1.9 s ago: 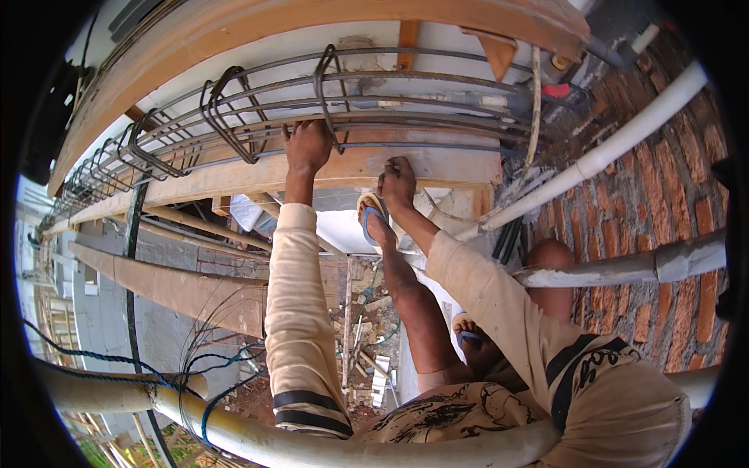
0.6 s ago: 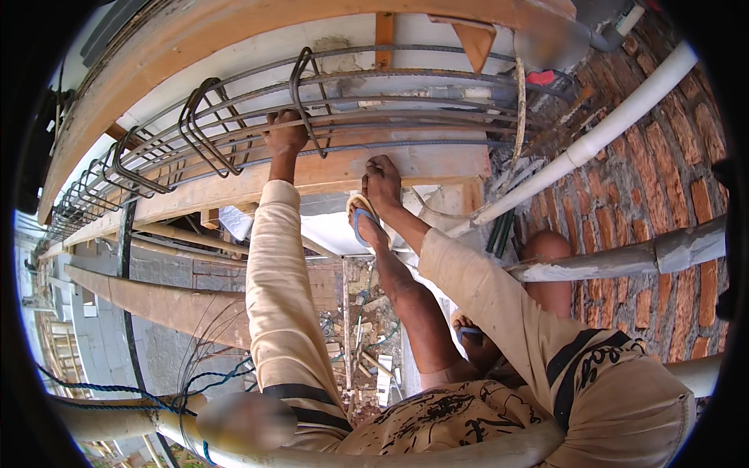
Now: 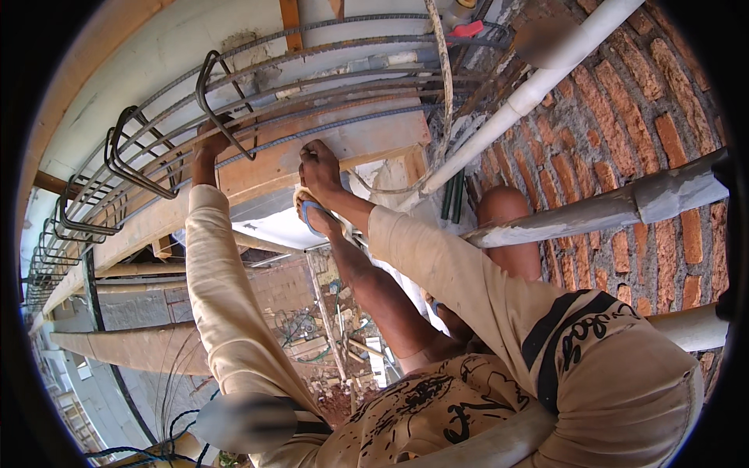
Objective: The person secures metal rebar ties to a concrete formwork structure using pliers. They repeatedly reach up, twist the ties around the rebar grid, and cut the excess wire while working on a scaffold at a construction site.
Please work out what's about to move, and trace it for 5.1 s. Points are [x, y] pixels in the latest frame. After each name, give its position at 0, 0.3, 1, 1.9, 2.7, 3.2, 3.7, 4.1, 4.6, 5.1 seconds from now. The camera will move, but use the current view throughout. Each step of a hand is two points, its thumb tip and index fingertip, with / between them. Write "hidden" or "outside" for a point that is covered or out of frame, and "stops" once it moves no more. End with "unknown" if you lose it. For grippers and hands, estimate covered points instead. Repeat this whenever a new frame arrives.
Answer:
thin piece of tie wire: hidden hidden hidden [283, 248] [294, 258] [282, 246] [280, 241] [276, 186] [286, 111] [270, 95]
left hand: [236, 122]/[229, 120] [235, 124]/[229, 118] [236, 125]/[231, 118] [232, 124]/[228, 115] [233, 124]/[230, 116] [225, 129]/[208, 114] [234, 98]/[218, 95] [239, 99]/[223, 90] [242, 97]/[229, 91] [241, 98]/[228, 93]
right hand: [302, 152]/[302, 155] [305, 154]/[304, 158] [293, 185]/[292, 188] [295, 269]/[293, 264] [310, 270]/[311, 266] [299, 260]/[299, 256] [297, 253]/[300, 254] [285, 197]/[286, 200] [293, 119]/[295, 118] [281, 109]/[283, 105]

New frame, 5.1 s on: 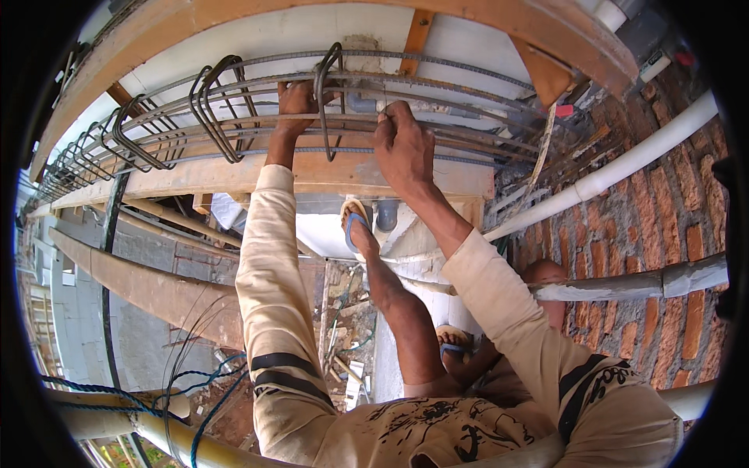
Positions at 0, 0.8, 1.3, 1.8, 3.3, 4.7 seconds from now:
thin piece of tie wire: [377, 105] [344, 88] [334, 91] hidden [332, 89] hidden
right hand: [383, 122]/[385, 120] [353, 93]/[361, 91] [339, 99]/[350, 84] [323, 111]/[340, 85] [342, 88]/[349, 79] [324, 87]/[326, 84]

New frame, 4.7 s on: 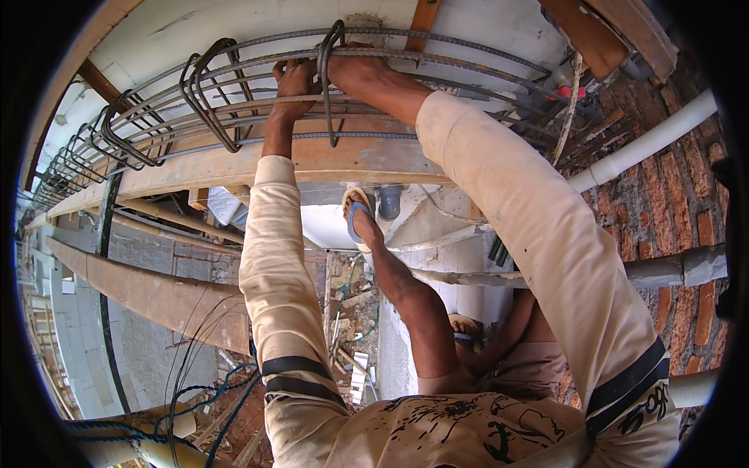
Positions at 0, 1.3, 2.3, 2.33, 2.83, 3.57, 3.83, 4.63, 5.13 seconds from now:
green-handled pliers: [499, 252] [499, 252] [499, 252] [499, 252] hidden hidden hidden [488, 329] [433, 367]
left hand: [326, 82]/[322, 70] [329, 83]/[323, 65] outside outside outside outside outside outside/[366, 459] unknown
right hand: [325, 70]/[326, 67] [344, 67]/[344, 82] [347, 312]/[360, 310] [364, 324]/[376, 321] [502, 263]/[507, 248] [493, 253]/[503, 231] [505, 248]/[511, 223] [430, 312]/[419, 264] [395, 357]/[376, 289]

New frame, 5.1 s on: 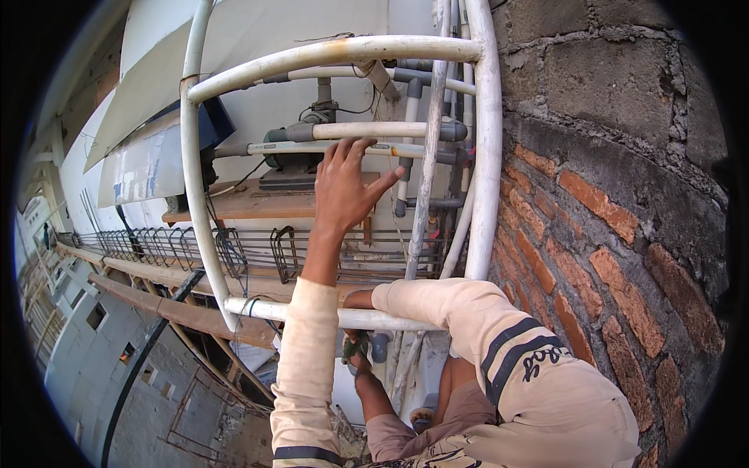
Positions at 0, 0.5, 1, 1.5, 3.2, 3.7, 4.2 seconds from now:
green-handled pliers: [353, 346] [355, 338] hidden hidden [379, 378] [368, 370] [358, 361]
left hand: [394, 175]/[369, 147] [434, 152]/[412, 121] [426, 153]/[408, 124] [426, 153]/[406, 123] unknown
right hand: [335, 334]/[334, 317] [327, 332]/[325, 316] [323, 330]/[321, 314] [333, 298]/[334, 285] [384, 397]/[389, 400] [381, 392]/[383, 396] [371, 391]/[371, 393]

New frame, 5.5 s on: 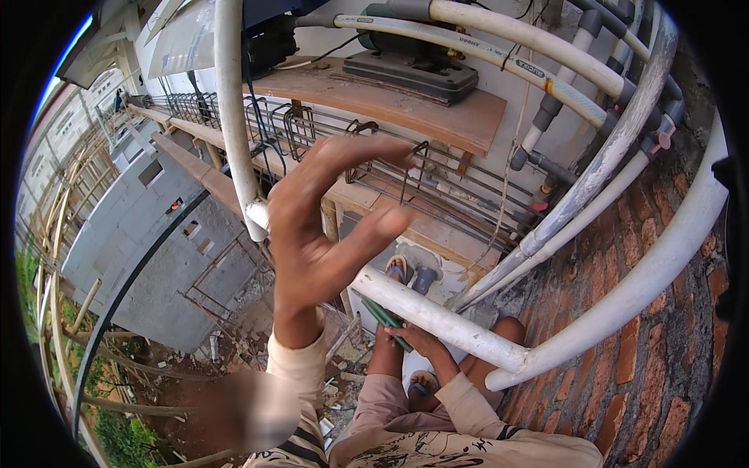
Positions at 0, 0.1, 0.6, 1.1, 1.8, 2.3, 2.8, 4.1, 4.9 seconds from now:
green-handled pliers: [385, 319] [399, 330] [431, 215] [392, 293] [331, 202] [455, 176] hidden [425, 179] [419, 179]
left hand: [403, 221]/[385, 158] [304, 316]/[316, 280] [375, 222]/[376, 223] [387, 197]/[389, 194] [389, 293]/[396, 289] [377, 269]/[384, 265] [384, 228]/[387, 223] [423, 170]/[420, 167] [420, 172]/[423, 166]
right hand: [385, 329]/[384, 323] [388, 313]/[388, 306] [418, 239]/[428, 230] [395, 322]/[399, 313] [409, 240]/[387, 206] [463, 180]/[463, 177] [451, 193]/[453, 190] [433, 182]/[441, 182] [431, 187]/[431, 174]

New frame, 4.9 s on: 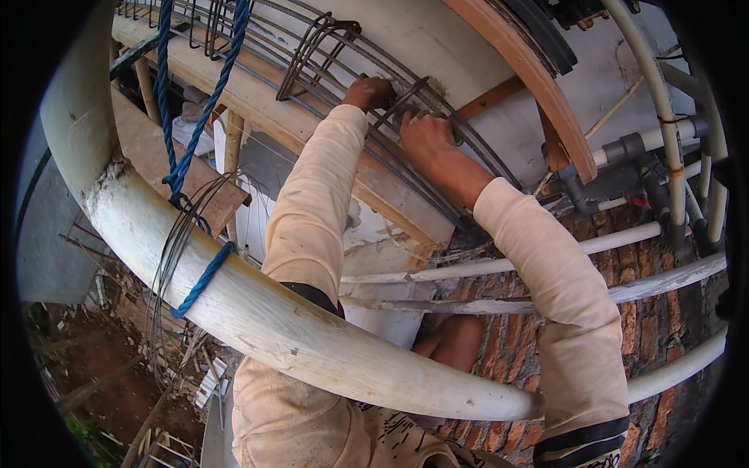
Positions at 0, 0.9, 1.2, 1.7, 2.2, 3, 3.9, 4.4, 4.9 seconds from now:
green-handled pliers: [398, 122] [399, 118] [403, 116] [420, 136] [408, 123] [400, 118] [413, 132] [410, 121] [416, 125]
right hand: [415, 139]/[415, 120] [416, 138]/[417, 121] [423, 127]/[425, 113] [418, 132]/[421, 143] [420, 136]/[426, 128] [410, 125]/[419, 128] [414, 131]/[422, 147] [435, 141]/[427, 120] [426, 142]/[434, 131]

